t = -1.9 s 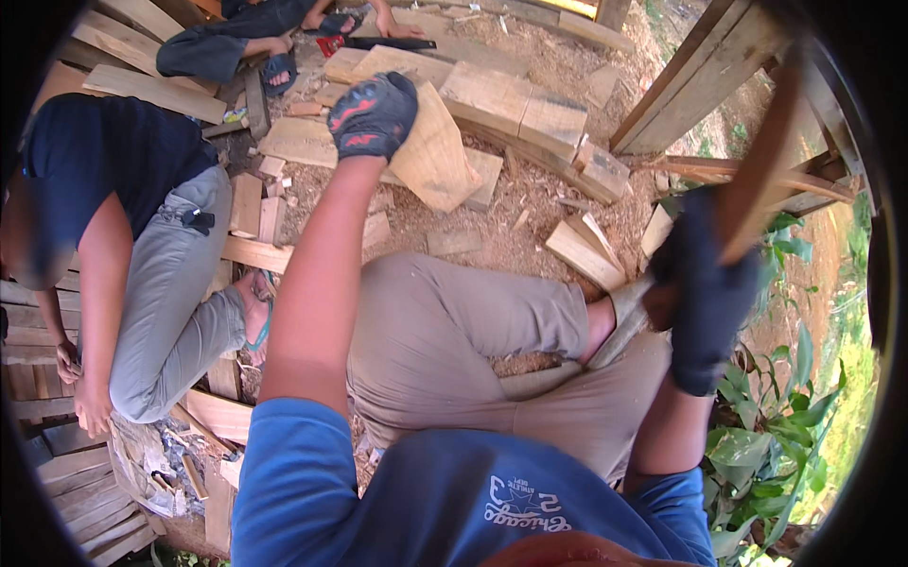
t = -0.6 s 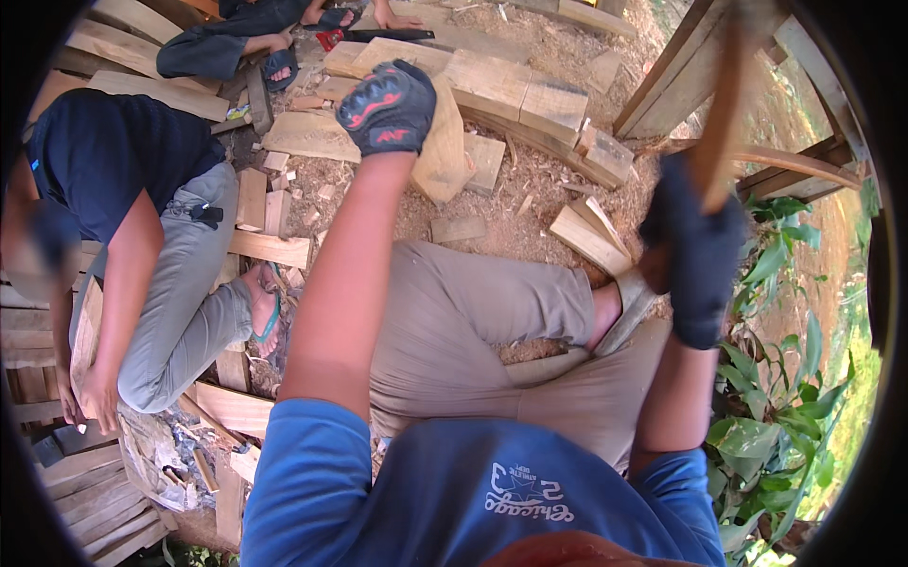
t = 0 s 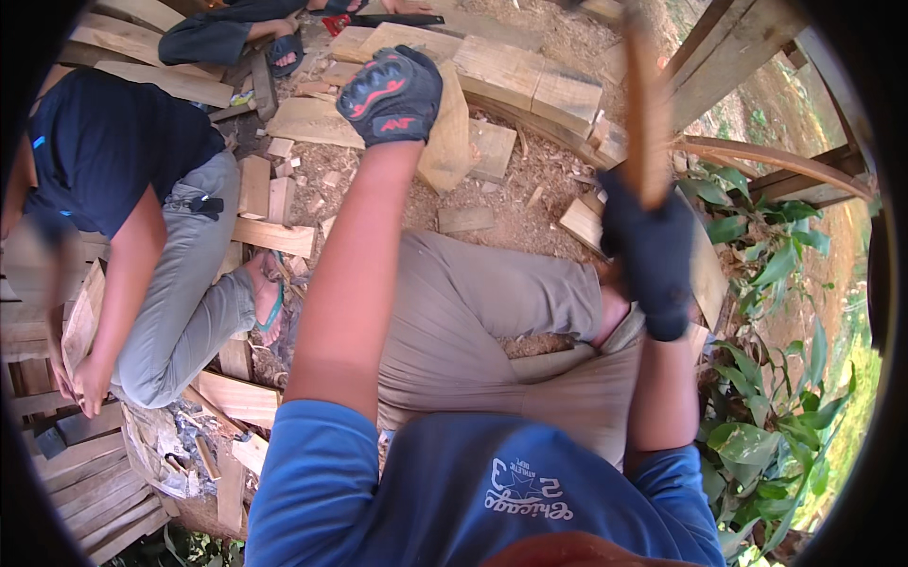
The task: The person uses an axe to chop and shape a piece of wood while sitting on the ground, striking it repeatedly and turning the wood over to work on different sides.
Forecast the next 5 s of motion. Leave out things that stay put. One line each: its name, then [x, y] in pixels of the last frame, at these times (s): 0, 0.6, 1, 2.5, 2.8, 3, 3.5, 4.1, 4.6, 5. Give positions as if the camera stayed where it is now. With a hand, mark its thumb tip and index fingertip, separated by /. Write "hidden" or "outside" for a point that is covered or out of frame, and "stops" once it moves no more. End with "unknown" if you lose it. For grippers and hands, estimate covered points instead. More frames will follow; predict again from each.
wooden-handled axe: [648, 120] [605, 120] [504, 182] [651, 126] [543, 141] [793, 102] [544, 114] [508, 164] [638, 108] [683, 82]
thick tapered wood block: [444, 130] [448, 125] [445, 126] [429, 114] [444, 119] [426, 120] [428, 120] [437, 121] [425, 115] [412, 114]
left hand: [408, 59]/[401, 74] [410, 56]/[401, 70] [405, 50]/[398, 61] [389, 47]/[384, 66] [411, 49]/[403, 64] [392, 54]/[388, 69] [389, 51]/[384, 64] [401, 52]/[394, 63] [389, 47]/[381, 60] [371, 53]/[364, 61]
right hand: [603, 177]/[610, 197] [575, 183]/[582, 199] [507, 214]/[518, 227] [571, 174]/[576, 172] [530, 201]/[537, 210] [718, 105]/[715, 104] [537, 188]/[548, 200] [511, 216]/[525, 230] [556, 159]/[560, 165] [631, 140]/[633, 155]

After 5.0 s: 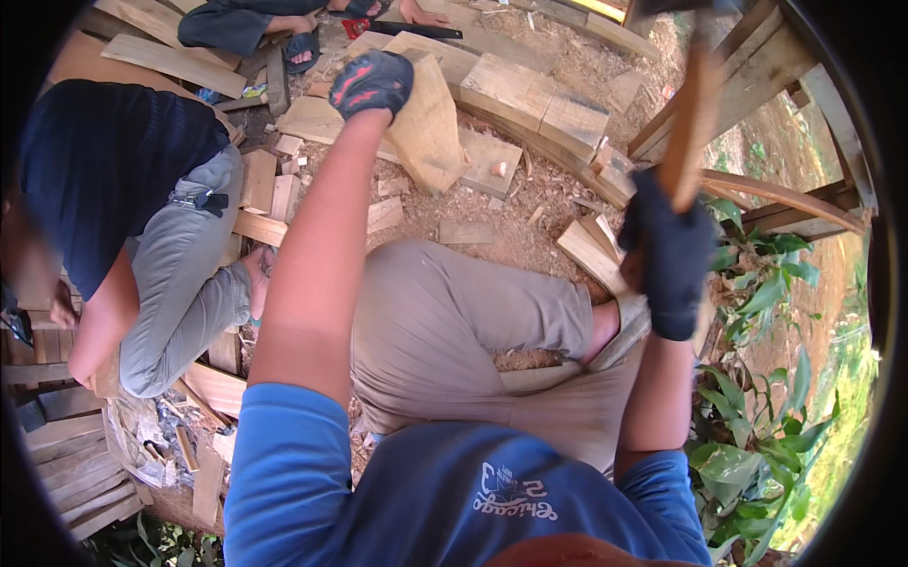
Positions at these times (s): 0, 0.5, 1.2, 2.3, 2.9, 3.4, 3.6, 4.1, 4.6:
wooden-handled axe: [691, 125] [500, 181] [504, 177] [664, 144] [710, 127] [644, 88] [694, 118] [652, 94] [511, 160]
right hand: [636, 176]/[636, 190] [500, 233]/[507, 246] [502, 228]/[513, 241] [564, 174]/[562, 185] [600, 145]/[596, 155] [583, 138]/[587, 158] [574, 143]/[573, 156] [597, 149]/[602, 170] [508, 213]/[517, 229]

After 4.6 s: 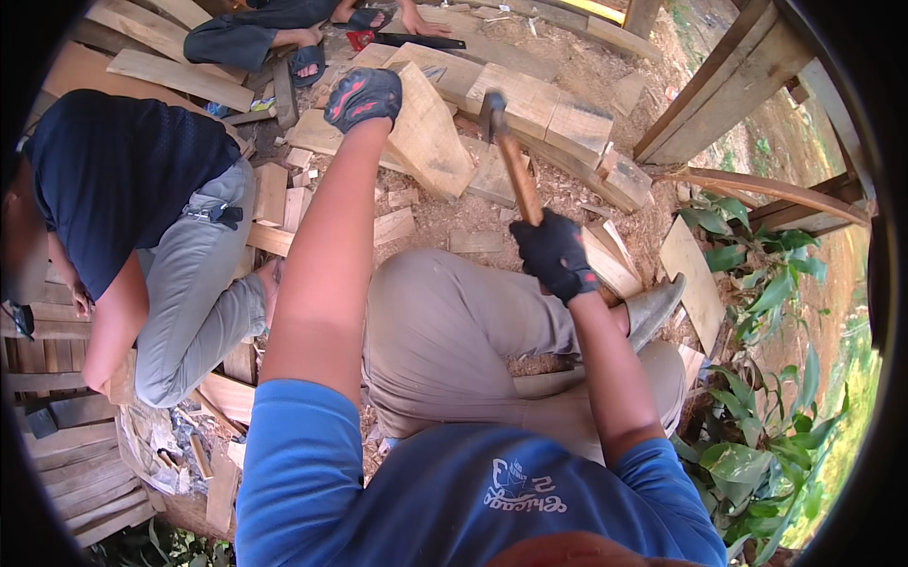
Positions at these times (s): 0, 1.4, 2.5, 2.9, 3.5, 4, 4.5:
wooden-handled axe: [516, 170] [530, 172] [608, 124] [609, 123] [553, 147] [496, 194] [557, 144]
left hand: [378, 81]/[370, 86] [386, 76]/[377, 81] [388, 74]/[379, 80] [397, 72]/[387, 78] [397, 76]/[388, 82] [391, 73]/[378, 80] [378, 76]/[371, 81]
right hand: [515, 222]/[525, 237] [523, 224]/[530, 238] [546, 172]/[549, 186] [573, 178]/[580, 194] [538, 204]/[543, 215] [499, 238]/[508, 247] [526, 192]/[537, 208]

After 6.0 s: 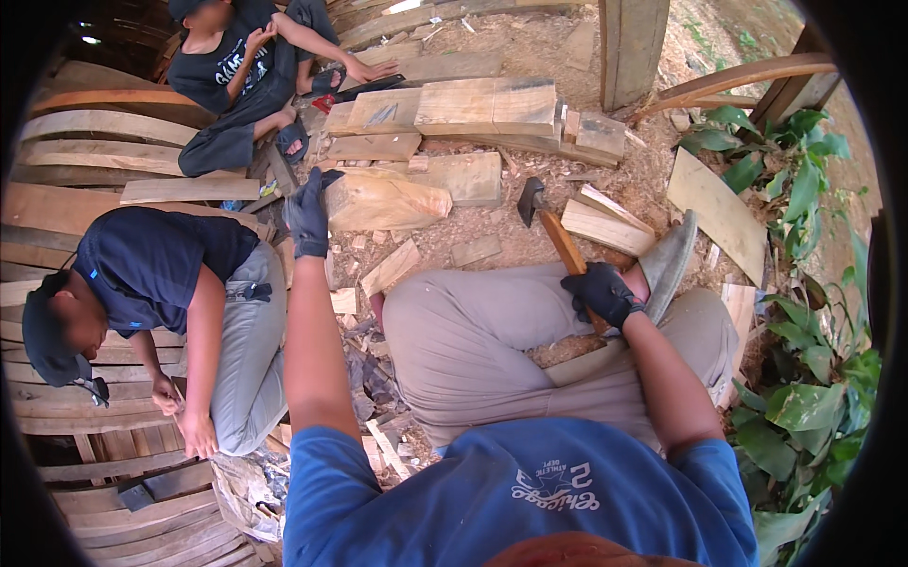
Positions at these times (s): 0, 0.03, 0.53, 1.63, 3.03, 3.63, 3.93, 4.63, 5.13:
wooden-handled axe: [559, 241] [560, 241] [562, 233] [469, 123] [506, 208] [532, 164] [524, 169] [569, 118] [508, 173]
thick tapered wood block: [386, 200] [387, 198] [390, 182] [396, 180] [440, 189] [412, 123] [442, 150] [437, 150] [446, 155]
left hand: [321, 178]/[320, 177] [323, 172]/[323, 173] [341, 132]/[331, 148] [350, 133]/[345, 144] [379, 149]/[399, 159] [341, 98]/[350, 85] [406, 116]/[411, 115] [391, 99]/[383, 112] [403, 100]/[396, 115]
right hand: [564, 279]/[572, 293] [564, 279]/[572, 294] [564, 283]/[574, 283] [455, 193]/[485, 193] [516, 256]/[535, 250] [533, 243]/[535, 231] [527, 219]/[547, 228] [544, 201]/[558, 202] [513, 232]/[526, 234]

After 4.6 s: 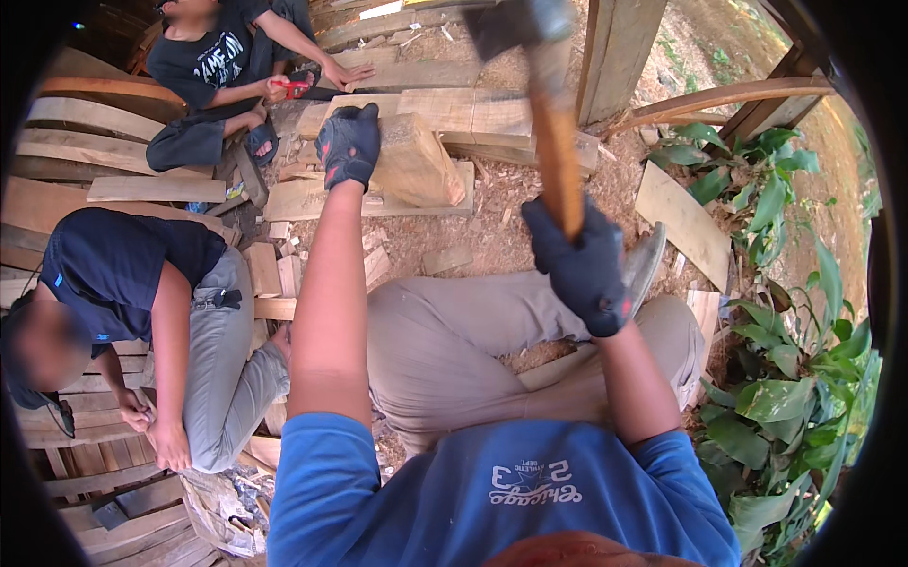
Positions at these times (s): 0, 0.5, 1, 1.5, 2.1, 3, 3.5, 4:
wooden-handled axe: [555, 135] [485, 184] [512, 175] [515, 201] [559, 180] [490, 207] [509, 249] [478, 262]
thick tapered wood block: [413, 159] [421, 164] [441, 154] [451, 156] [464, 151] [425, 160] [430, 205] [412, 206]
left hand: [371, 105]/[360, 118] [382, 107]/[372, 122] [404, 99]/[399, 111] [422, 89]/[412, 99] [432, 81]/[426, 92] [375, 104]/[376, 119] [383, 163]/[403, 174] [355, 165]/[377, 176]
right hand: [528, 214]/[539, 215] [489, 243]/[500, 244] [509, 222]/[517, 235] [497, 246]/[499, 254] [530, 222]/[539, 248] [481, 251]/[492, 256] [496, 308]/[512, 313] [497, 321]/[505, 310]

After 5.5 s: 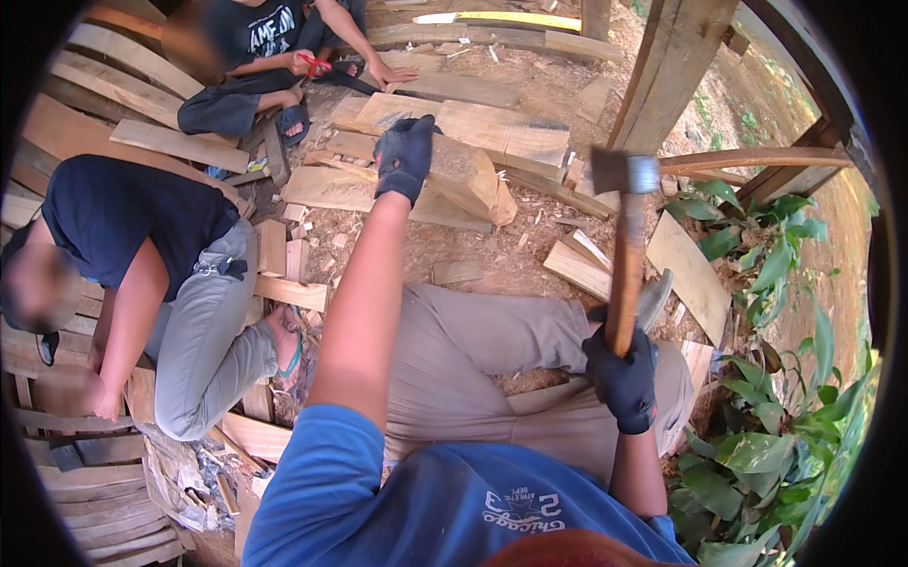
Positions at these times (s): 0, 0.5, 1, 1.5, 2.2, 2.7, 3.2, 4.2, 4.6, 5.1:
wooden-handled axe: [626, 276] [605, 304] [558, 306] [534, 304] [529, 263] [521, 248] [523, 257] [501, 179] [462, 204] [525, 193]
thick tapered wood block: [460, 176] [455, 194] [477, 238] [441, 220] [508, 226] [428, 177] [445, 169] [409, 171] [400, 175] [400, 171]
left hand: [427, 119]/[425, 131] [424, 137]/[428, 156] [434, 227]/[437, 217] [388, 174]/[388, 171] [566, 164]/[539, 174] [353, 108]/[386, 125] [398, 101]/[410, 123] [356, 112]/[363, 129] [352, 123]/[356, 140] [342, 121]/[356, 138]
right hand: [586, 343]/[592, 329] [565, 347]/[565, 361] [536, 355]/[541, 373] [517, 356]/[525, 371] [499, 294]/[502, 307] [497, 303]/[502, 317] [497, 309]/[505, 315] [462, 231]/[470, 243] [449, 253]/[460, 260] [503, 258]/[507, 265]

